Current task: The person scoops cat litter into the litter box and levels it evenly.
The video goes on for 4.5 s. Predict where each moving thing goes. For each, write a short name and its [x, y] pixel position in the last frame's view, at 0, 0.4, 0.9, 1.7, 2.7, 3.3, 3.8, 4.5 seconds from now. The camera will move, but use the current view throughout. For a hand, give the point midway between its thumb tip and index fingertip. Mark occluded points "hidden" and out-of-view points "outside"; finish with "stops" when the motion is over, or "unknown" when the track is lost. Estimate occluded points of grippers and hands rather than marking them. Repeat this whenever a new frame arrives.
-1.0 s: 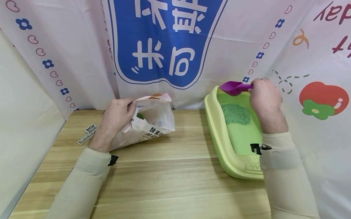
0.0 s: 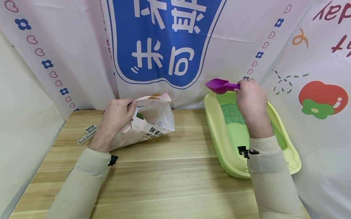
purple plastic scoop: [226, 86] [218, 88] [210, 93] [192, 99] [177, 112] [171, 114] [165, 119] [159, 123]
right hand: [231, 89] [225, 92] [215, 96] [202, 99] [188, 110] [179, 113] [170, 116] [161, 124]

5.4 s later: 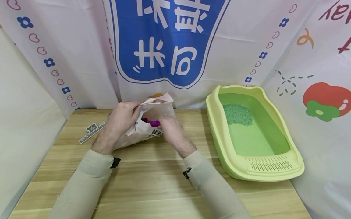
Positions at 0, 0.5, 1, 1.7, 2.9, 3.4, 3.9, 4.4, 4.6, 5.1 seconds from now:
purple plastic scoop: [154, 123] [149, 123] [149, 122] [149, 119] [158, 116] [165, 113] [171, 113] [178, 110] [183, 109] [199, 103]
right hand: [153, 125] [148, 124] [147, 123] [150, 118] [166, 115] [174, 113] [181, 113] [191, 111] [196, 111] [212, 107]

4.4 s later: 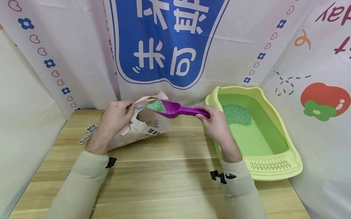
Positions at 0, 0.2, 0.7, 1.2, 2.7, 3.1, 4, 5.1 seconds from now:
purple plastic scoop: [178, 110] [182, 109] [198, 103] [217, 100] [255, 103] [256, 109] [255, 118] [260, 123]
right hand: [190, 111] [195, 111] [211, 107] [230, 104] [267, 107] [268, 111] [267, 119] [272, 123]

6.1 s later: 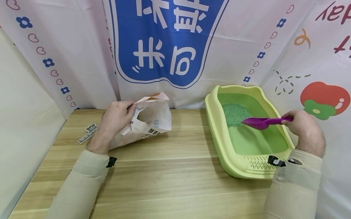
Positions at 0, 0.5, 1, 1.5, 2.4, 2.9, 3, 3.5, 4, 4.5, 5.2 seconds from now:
purple plastic scoop: [266, 122] [262, 112] [258, 100] [247, 94] [216, 96] [202, 101] [200, 102] [191, 108] [186, 112] [184, 114] [183, 119]
right hand: [277, 123] [272, 113] [269, 101] [258, 97] [224, 99] [208, 102] [205, 103] [194, 109] [188, 113] [187, 117] [188, 128]

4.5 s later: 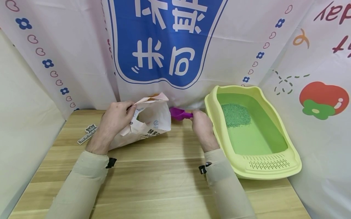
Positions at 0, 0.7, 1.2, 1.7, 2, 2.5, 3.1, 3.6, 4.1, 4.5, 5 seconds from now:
purple plastic scoop: [183, 114] [182, 119] [183, 121] stops
pale pink cat litter bag: [143, 123] [143, 123] [143, 123] [142, 122] [140, 121] [139, 120] [136, 121] [136, 119] [135, 114] [141, 112] [141, 112]
left hand: [132, 107] [131, 107] [132, 107] [132, 106] [129, 103] [123, 99] [120, 96] [118, 94] [107, 89] [101, 93] [101, 103]
right hand: [186, 118] [188, 129] [187, 135] [180, 123] [174, 114] [169, 110] [158, 112] [157, 110] [159, 100] [163, 96] [167, 95]

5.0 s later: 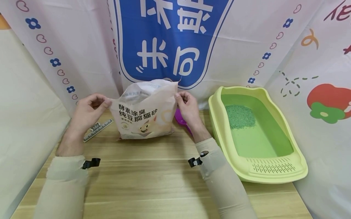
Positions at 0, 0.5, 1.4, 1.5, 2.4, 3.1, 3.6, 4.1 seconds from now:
pale pink cat litter bag: [145, 112] [144, 113] [144, 117] [144, 117] [148, 122] [154, 122] stops
left hand: [105, 102] [100, 102] [102, 101] [102, 99] [120, 111] [120, 109] [111, 106] [103, 112]
right hand: [170, 95] [174, 98] [164, 105] [164, 105] [169, 107] [178, 110] stops

